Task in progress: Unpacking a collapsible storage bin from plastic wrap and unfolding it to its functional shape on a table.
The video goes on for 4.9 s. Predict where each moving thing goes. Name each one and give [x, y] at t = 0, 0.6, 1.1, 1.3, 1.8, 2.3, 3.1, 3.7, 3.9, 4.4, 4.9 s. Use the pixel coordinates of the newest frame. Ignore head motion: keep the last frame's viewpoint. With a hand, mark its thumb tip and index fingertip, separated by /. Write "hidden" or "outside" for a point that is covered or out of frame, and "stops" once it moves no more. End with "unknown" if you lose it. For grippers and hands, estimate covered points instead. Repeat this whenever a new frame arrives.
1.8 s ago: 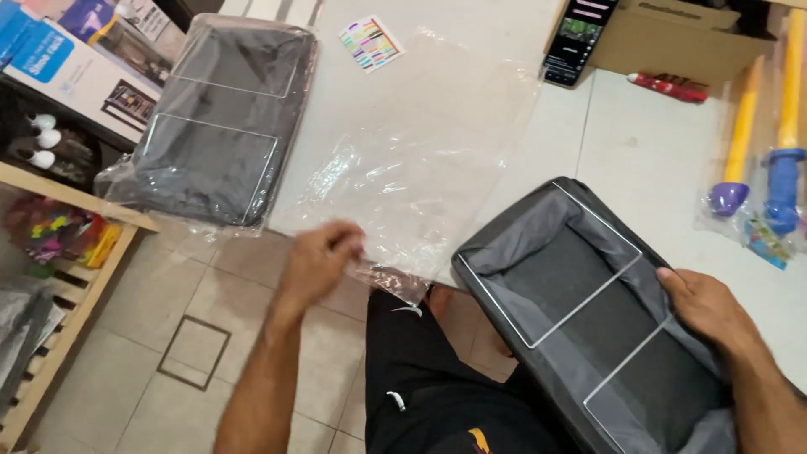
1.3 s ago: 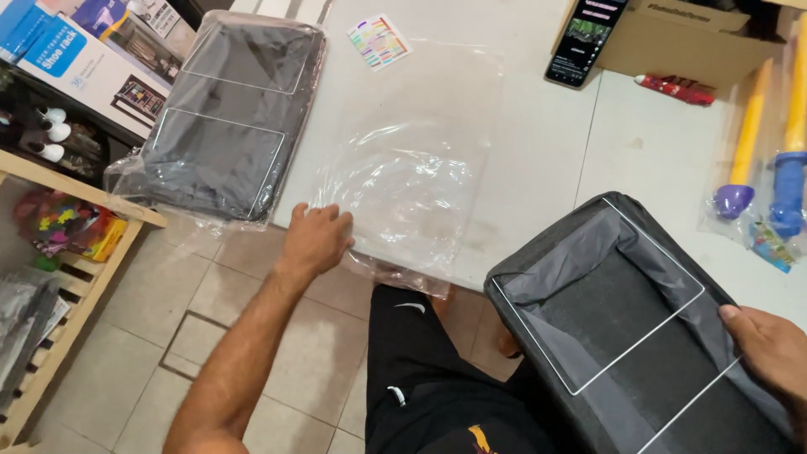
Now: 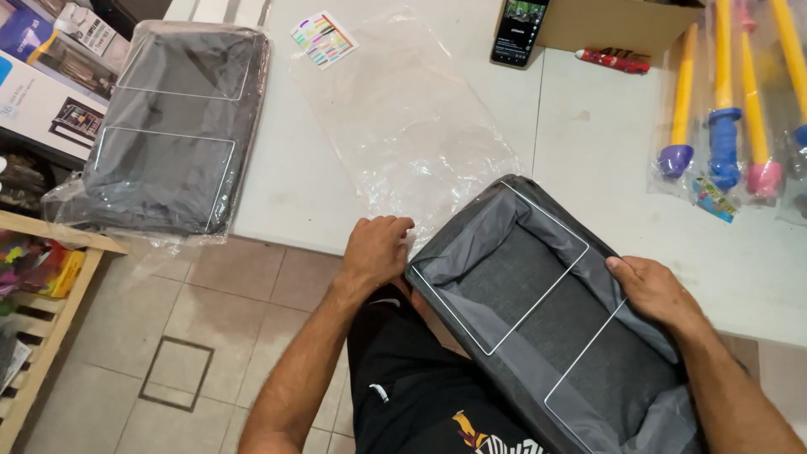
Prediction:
gray collapsible fabric storage bin: [570, 328] [565, 317] [566, 313] [569, 322] [573, 311] [567, 312] [589, 314] [568, 305] [559, 320] [553, 308] [546, 290]
clear plastic bag: [397, 126] [389, 120] [381, 116] [385, 117] [335, 134] [363, 132] [366, 135] [368, 130] [365, 134] [365, 125] [368, 118]
left hand: [405, 240]/[411, 231] [401, 244]/[395, 222] [409, 248]/[394, 231] [410, 250]/[395, 226] [414, 247]/[408, 232] [415, 147]/[389, 114] [438, 199]/[434, 192] [433, 188]/[426, 191] [435, 188]/[426, 195] [425, 208]/[423, 208] [423, 218]/[425, 216]
right hand: [610, 257]/[636, 282] [615, 252]/[637, 277] [615, 249]/[640, 274] [616, 244]/[640, 273] [607, 227]/[633, 255] [601, 239]/[611, 263] [638, 231]/[658, 260] [615, 230]/[640, 258] [602, 235]/[628, 261] [594, 233]/[604, 256] [591, 224]/[597, 248]

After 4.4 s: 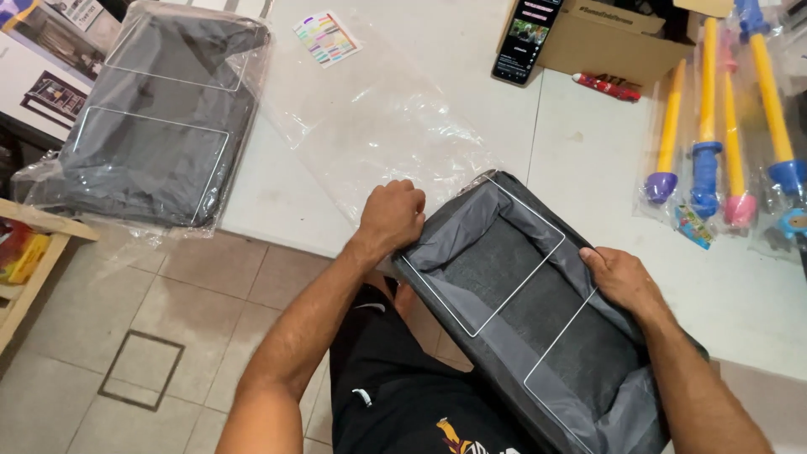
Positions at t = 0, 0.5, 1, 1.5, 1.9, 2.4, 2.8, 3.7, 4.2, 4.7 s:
gray collapsible fabric storage bin: [540, 322] [534, 303] [522, 307] [487, 291] [486, 285] [481, 281] [487, 285] [477, 283] [486, 288] [488, 292]
clear plastic bag: [366, 126] [371, 119] [367, 109] [376, 87] [376, 83] [394, 95] [408, 98] [410, 129] [416, 155] [412, 211]
left hand: [422, 215]/[419, 214] [420, 225]/[421, 223] [400, 241]/[383, 216] [376, 213]/[361, 195] [374, 214]/[360, 200] [375, 213]/[350, 195] [378, 202]/[371, 199] [362, 174]/[374, 184] [400, 199]/[391, 194] [412, 253]/[396, 243]
right hand: [584, 250]/[591, 273] [582, 241]/[585, 264] [575, 239]/[577, 258] [546, 245]/[545, 265] [526, 228]/[549, 234] [500, 159]/[498, 141] [509, 156]/[510, 150] [516, 169]/[512, 170] [521, 182]/[513, 186] [538, 215]/[528, 221]

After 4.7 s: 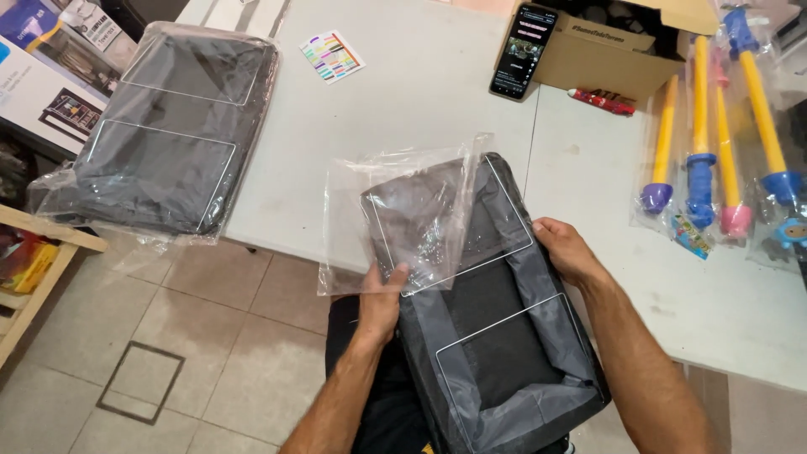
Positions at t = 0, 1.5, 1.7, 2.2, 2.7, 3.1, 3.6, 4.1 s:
gray collapsible fabric storage bin: [484, 300] [490, 288] [496, 283] [499, 267] [480, 255] [471, 245] stops
clear plastic bag: [410, 221] [435, 213] [436, 210] [437, 200] [435, 189] stops
left hand: [409, 260]/[393, 251] [444, 336]/[452, 323] [444, 335]/[453, 323] [412, 240]/[413, 232] [440, 314]/[415, 285] [456, 314]/[437, 266] [440, 285]/[434, 283] [407, 189]/[398, 165]
right hand: [534, 225]/[524, 231] [575, 378]/[576, 357] [587, 374]/[591, 352] [583, 370]/[589, 345] [549, 359]/[544, 366] [528, 315]/[539, 298] [483, 307]/[494, 276] [504, 373]/[489, 363]

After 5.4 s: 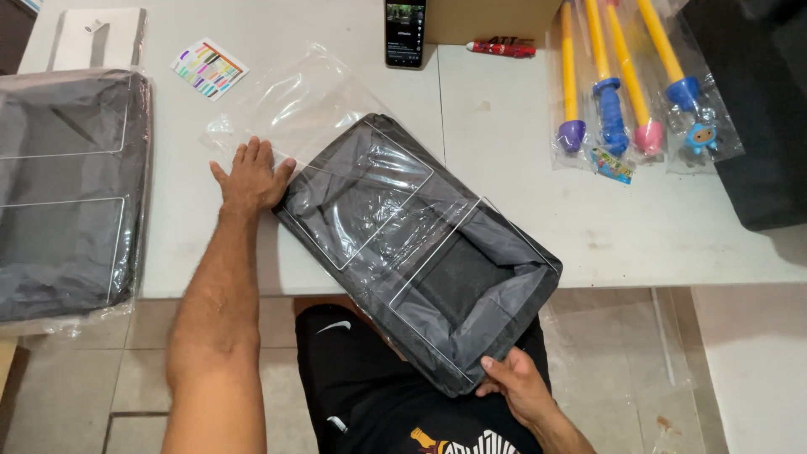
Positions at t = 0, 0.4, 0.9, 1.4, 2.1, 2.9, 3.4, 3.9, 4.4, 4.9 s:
gray collapsible fabric storage bin: [419, 247] [414, 242] [419, 245] [419, 248] [418, 248] [419, 246] [414, 247] [382, 266] [376, 295] [395, 296]
clear plastic bag: [351, 183] [345, 177] [351, 183] [352, 184] [356, 186] [352, 179] [341, 181] [336, 184] [339, 225] [382, 272]
left hand: [291, 156]/[267, 144] [392, 206]/[390, 182] [419, 244]/[447, 203] [441, 207]/[440, 205] [461, 193]/[460, 192] [379, 302]/[390, 297] [363, 306]/[334, 280] [303, 305]/[295, 299] [313, 359]/[319, 343] [354, 426]/[363, 414]
right hand: [483, 357]/[476, 349] [493, 341]/[490, 346] [482, 255]/[497, 214] [483, 239]/[487, 214] [494, 228]/[491, 211] [477, 227]/[482, 197] [511, 230]/[523, 191] [460, 251]/[458, 219] [468, 303]/[462, 273] [514, 361]/[518, 339]

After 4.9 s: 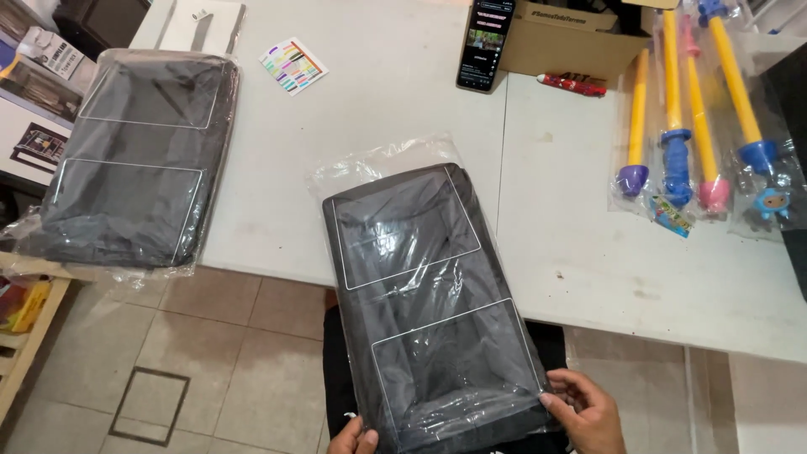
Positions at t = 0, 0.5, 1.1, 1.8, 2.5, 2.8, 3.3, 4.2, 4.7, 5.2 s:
gray collapsible fabric storage bin: [431, 309] [430, 298] [420, 257] [386, 92] [422, 303] [521, 244] [465, 293] [471, 282] [474, 305] [458, 316]
clear plastic bag: [422, 284] [427, 291] [420, 249] [386, 72] [415, 338] [532, 235] [466, 290] [472, 276] [477, 294] [459, 314]
left hand: [374, 428]/[383, 419] [341, 432]/[346, 400] [242, 291]/[228, 260] outside unknown
right hand: [543, 397]/[549, 376] [561, 399]/[555, 367] [618, 247]/[634, 213] outside [453, 176]/[523, 117] [713, 212]/[784, 127] [599, 150]/[603, 131] [601, 158]/[604, 173] [639, 141]/[625, 139] [485, 223]/[529, 181]

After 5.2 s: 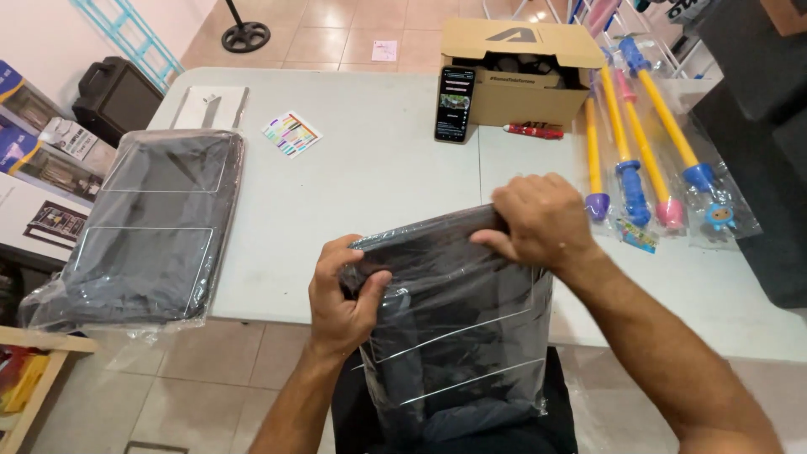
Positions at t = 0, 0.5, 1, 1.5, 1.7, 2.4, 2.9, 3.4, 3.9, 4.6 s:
gray collapsible fabric storage bin: [454, 325] [476, 334] stops
clear plastic bag: [454, 323] [476, 331] stops
left hand: [386, 269]/[355, 243] [413, 284]/[404, 302] [409, 276]/[393, 300] [410, 297]/[398, 322] [411, 298]/[404, 319] stops
right hand: [468, 244]/[501, 208] [534, 248]/[573, 231] [536, 236]/[563, 228] [544, 254]/[573, 246] stops

